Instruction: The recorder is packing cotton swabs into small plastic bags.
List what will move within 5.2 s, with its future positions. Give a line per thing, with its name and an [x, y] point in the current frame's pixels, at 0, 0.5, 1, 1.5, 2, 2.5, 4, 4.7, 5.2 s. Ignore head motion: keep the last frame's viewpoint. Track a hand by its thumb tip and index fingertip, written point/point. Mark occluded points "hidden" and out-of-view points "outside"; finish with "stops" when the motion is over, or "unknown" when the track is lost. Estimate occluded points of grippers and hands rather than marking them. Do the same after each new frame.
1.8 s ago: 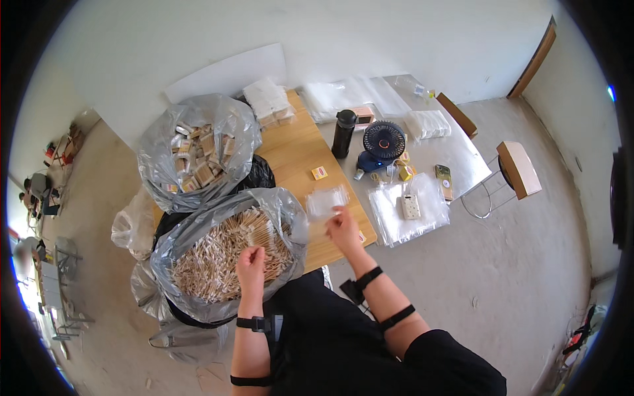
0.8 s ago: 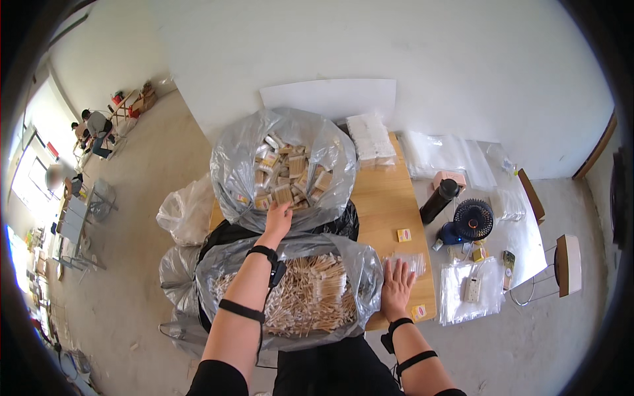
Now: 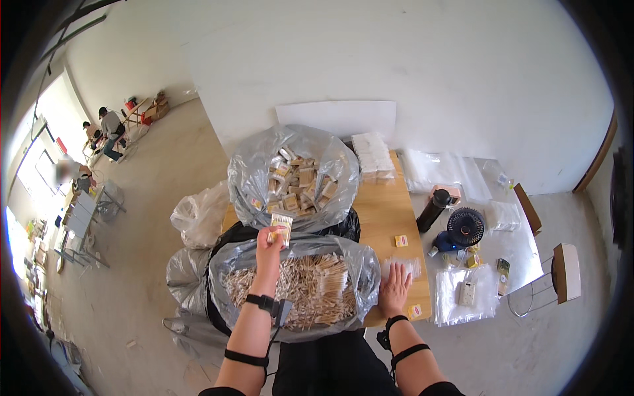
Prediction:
small clear plastic swab bag: [281, 229] [306, 287] [298, 306] [303, 306] [302, 305] [303, 298] [304, 292] [273, 299] [269, 303]
yellow paper label: hidden hidden hidden hidden hidden hidden [307, 303] [300, 321] [300, 321]
bunch of cotton swabs: hidden hidden hidden hidden hidden hidden [320, 292] [325, 278] [326, 282]
left hand: [278, 235]/[275, 230] [304, 296]/[296, 274] [299, 300]/[304, 305] [307, 306]/[303, 310] [306, 306]/[302, 308] [306, 305]/[297, 302] [285, 286]/[285, 289] [259, 290]/[259, 298] [253, 295]/[253, 305]
right hand: [383, 280]/[392, 265] [327, 283]/[328, 280] [314, 315]/[308, 307] [322, 304]/[319, 297] [318, 305]/[316, 297] [325, 294]/[321, 289] [329, 284]/[324, 288] [321, 294]/[329, 286] [315, 307]/[319, 303]

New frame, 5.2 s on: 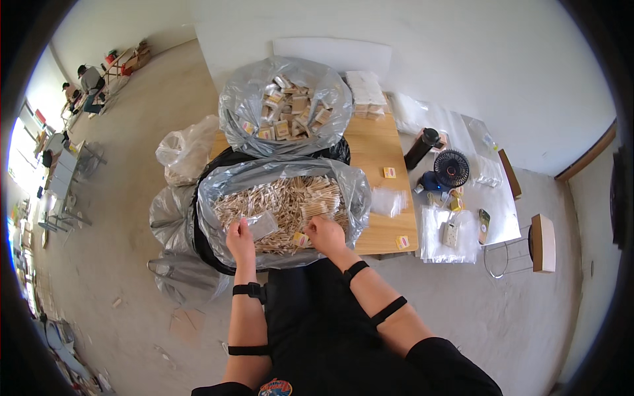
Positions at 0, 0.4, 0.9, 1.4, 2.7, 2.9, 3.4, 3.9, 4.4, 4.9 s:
small clear plastic swab bag: [262, 226] [266, 224] [263, 224] [284, 217] [364, 235] [395, 201] stops
small clear plastic swab bag: [266, 133] [266, 133] [266, 133] [266, 133] [266, 133] [266, 133] [266, 133] [265, 130] [273, 133] [296, 204]
yellow paper label: [301, 240] [306, 243] [312, 228] [407, 240] stops
left hand: [245, 218]/[244, 230] [248, 218]/[248, 230] [243, 216]/[246, 230] [262, 207]/[264, 220] [341, 221]/[338, 230] [316, 214]/[317, 224] [282, 193]/[281, 199] [276, 142]/[276, 134] [272, 139]/[267, 141] [297, 205]/[297, 199]
right hand: [307, 232]/[311, 228] [297, 239]/[299, 235] [306, 232]/[307, 228] [407, 237]/[407, 239] [368, 238]/[372, 227] [394, 213]/[403, 206] [372, 212]/[374, 194] [375, 215]/[375, 197] [374, 212]/[377, 197] [353, 195]/[353, 189]

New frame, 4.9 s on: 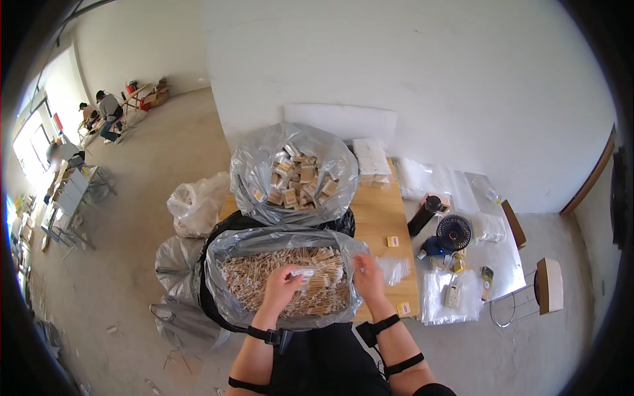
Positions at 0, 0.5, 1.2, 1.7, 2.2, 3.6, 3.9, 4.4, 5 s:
small clear plastic swab bag: [301, 274] [298, 288] [300, 287] [303, 282] [300, 283] [301, 281] [292, 287] [281, 283] [278, 287]
yellow paper label: hidden hidden hidden hidden hidden [309, 280] [300, 288] [313, 300] [309, 309]
bunch of cotton swabs: hidden hidden hidden hidden hidden [313, 282] [310, 285] [324, 274] [326, 274]
left hand: [302, 275]/[302, 269] [295, 283]/[299, 290] [300, 290]/[295, 296] [295, 289]/[289, 286] [301, 285]/[295, 280] [288, 282]/[288, 287] [278, 278]/[280, 288] [267, 275]/[270, 281] [262, 281]/[265, 287]
right hand: [356, 266]/[357, 260] [312, 293]/[310, 287] [312, 296]/[311, 282] [317, 284]/[313, 276] [311, 279]/[312, 273] [328, 271]/[326, 274] [317, 275]/[318, 279] [319, 279]/[324, 275] [310, 304]/[314, 300]

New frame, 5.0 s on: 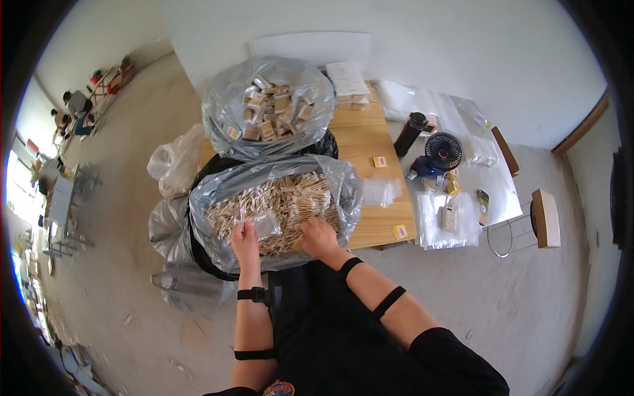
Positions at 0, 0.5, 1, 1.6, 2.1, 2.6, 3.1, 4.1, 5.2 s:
small clear plastic swab bag: [263, 226] [250, 227] [300, 222] [378, 192] stops
small clear plastic swab bag: [252, 134] [252, 134] [252, 134] [252, 134] [252, 134] [258, 134] [253, 129] [302, 215] [293, 220]
yellow paper label: [299, 244] [340, 217] [394, 233] stops
left hand: [247, 222]/[251, 229] [237, 223]/[243, 231] [288, 213]/[289, 222] [313, 216]/[313, 221] [277, 201]/[278, 204] [264, 143]/[262, 139] [257, 137]/[255, 134] [287, 225]/[285, 222] [295, 230]/[292, 234]
right hand: [300, 239]/[304, 233] [349, 216]/[353, 214] [397, 228]/[403, 223] [389, 197]/[395, 189] [361, 203]/[363, 185] [364, 206]/[365, 188] [358, 205]/[363, 188] [310, 208]/[308, 204] [301, 234]/[299, 222]

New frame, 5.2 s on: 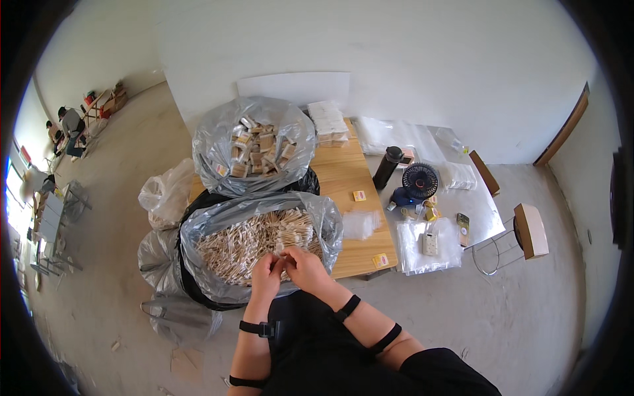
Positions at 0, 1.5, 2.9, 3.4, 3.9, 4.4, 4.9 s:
small clear plastic swab bag: [279, 251] [283, 255] [278, 251] [253, 251] [253, 254] [260, 255] [259, 254]
yellow paper label: hidden hidden hidden hidden [286, 227] [309, 221] [366, 245]
left hand: [281, 261]/[279, 264] [281, 253]/[276, 253] [263, 248]/[261, 257] [238, 251]/[239, 258] [237, 253]/[237, 261] [242, 253]/[244, 262] [241, 251]/[243, 260]
right hand: [287, 264]/[285, 253] [286, 244]/[287, 245] [304, 233]/[306, 242] [301, 229]/[304, 228] [300, 230]/[297, 227] [321, 229]/[318, 225] [364, 243]/[368, 247]

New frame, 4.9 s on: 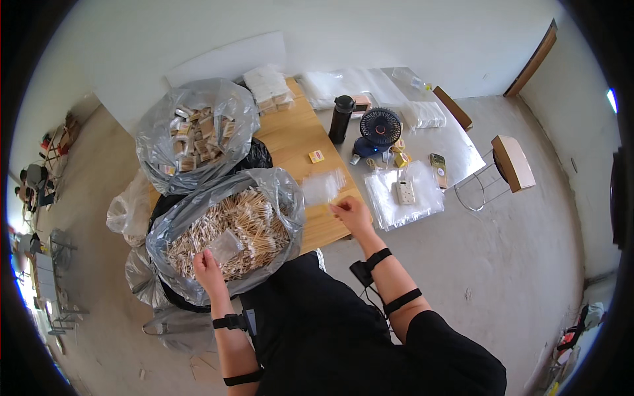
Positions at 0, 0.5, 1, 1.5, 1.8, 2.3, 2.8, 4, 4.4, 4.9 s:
small clear plastic swab bag: [224, 247] [268, 239] [325, 187] stops
small clear plastic swab bag: hidden hidden hidden [216, 161] [216, 161] [217, 155] [205, 185] [230, 238] [236, 245] [241, 244]
yellow paper label: [334, 209] [350, 220] stops
left hand: [206, 249]/[212, 257] [250, 235]/[251, 243] [278, 228]/[271, 217] [234, 239]/[224, 224] [218, 208]/[217, 203] [237, 154]/[230, 152] [203, 186]/[202, 191] [226, 245]/[233, 249] [240, 246]/[240, 252] [249, 250]/[243, 253]
right hand: [332, 207]/[337, 210] [346, 221]/[350, 218] [341, 193]/[347, 184] [311, 203]/[307, 185] [313, 203]/[307, 187] [316, 204]/[309, 188] [308, 203]/[308, 185] [243, 254]/[231, 244] [245, 251]/[236, 243] [255, 240]/[247, 231]

